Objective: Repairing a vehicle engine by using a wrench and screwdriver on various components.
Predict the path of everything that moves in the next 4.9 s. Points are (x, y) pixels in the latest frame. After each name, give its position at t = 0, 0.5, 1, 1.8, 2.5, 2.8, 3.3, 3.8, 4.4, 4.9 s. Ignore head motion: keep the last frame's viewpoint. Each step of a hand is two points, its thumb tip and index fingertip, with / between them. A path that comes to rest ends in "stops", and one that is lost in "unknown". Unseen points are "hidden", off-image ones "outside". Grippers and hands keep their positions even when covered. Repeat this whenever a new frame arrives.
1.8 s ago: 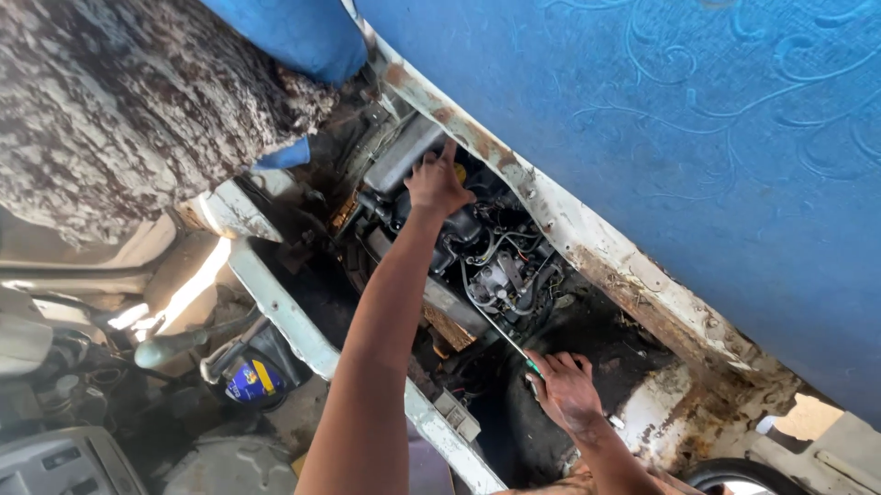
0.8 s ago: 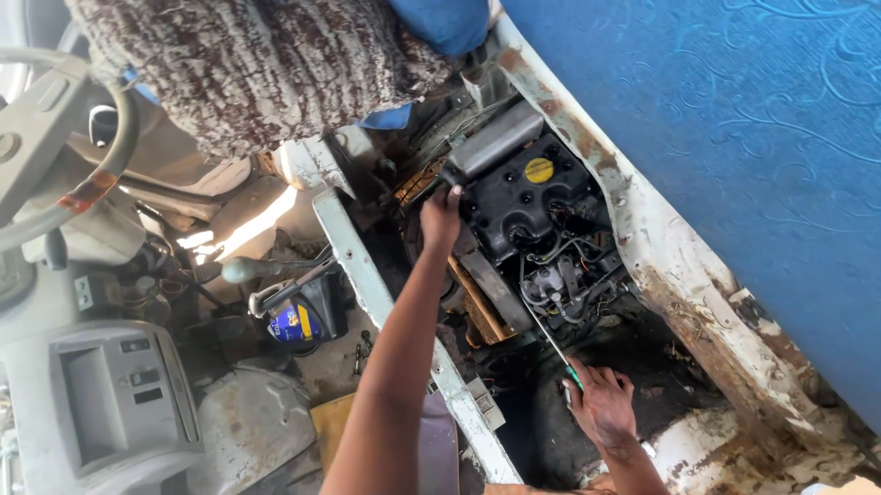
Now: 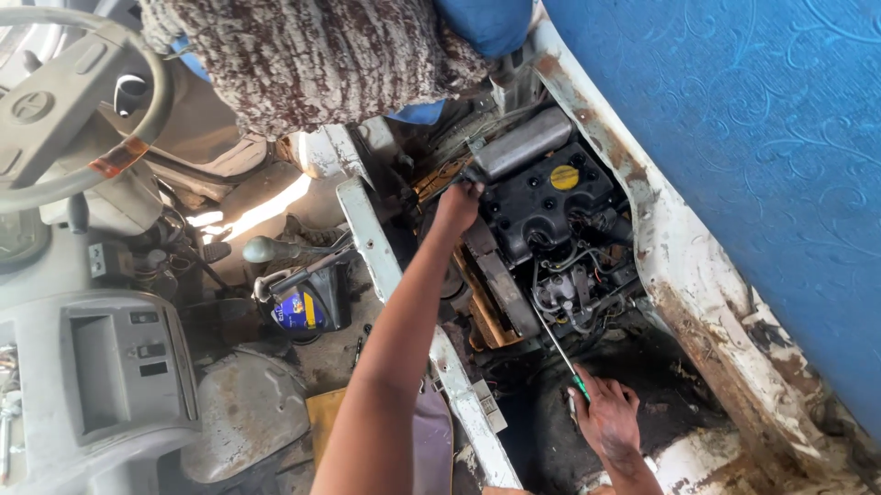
green-handled screwdriver: (564, 359) (594, 380) (467, 274) (461, 266) (487, 225) (487, 212) (477, 201) (485, 201) (489, 217) (478, 198)
left hand: (480, 180)/(471, 189) (459, 179)/(456, 174) (460, 173)/(446, 169) (470, 211)/(468, 206) (472, 208)/(476, 193) (470, 211)/(482, 190) (460, 204)/(473, 191) (469, 218)/(468, 208) (467, 213)/(471, 193) (465, 210)/(473, 203)
right hand: (572, 393)/(578, 365) (614, 423)/(618, 404) (475, 317)/(466, 295) (458, 291)/(446, 278) (510, 235)/(488, 223) (510, 219)/(491, 204) (461, 217)/(468, 188) (480, 188)/(467, 180) (470, 212)/(462, 202) (466, 187)/(453, 180)

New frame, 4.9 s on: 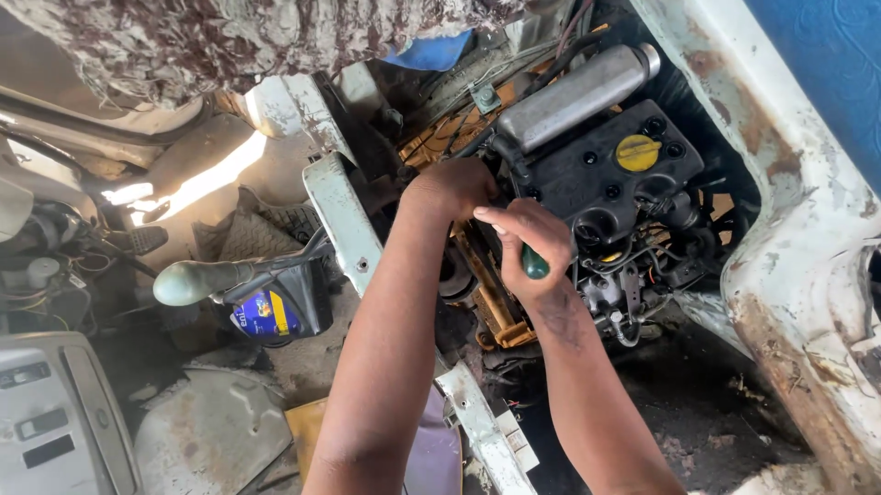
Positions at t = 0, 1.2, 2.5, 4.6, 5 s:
green-handled screwdriver: (520, 237) (493, 215) (672, 440) hidden hidden
left hand: (484, 211)/(494, 198) (412, 95)/(409, 65) (544, 160)/(526, 122) (459, 118)/(481, 73) (509, 111)/(495, 101)
right hand: (501, 216)/(484, 208) (465, 189)/(450, 160) (599, 445)/(593, 408) unknown

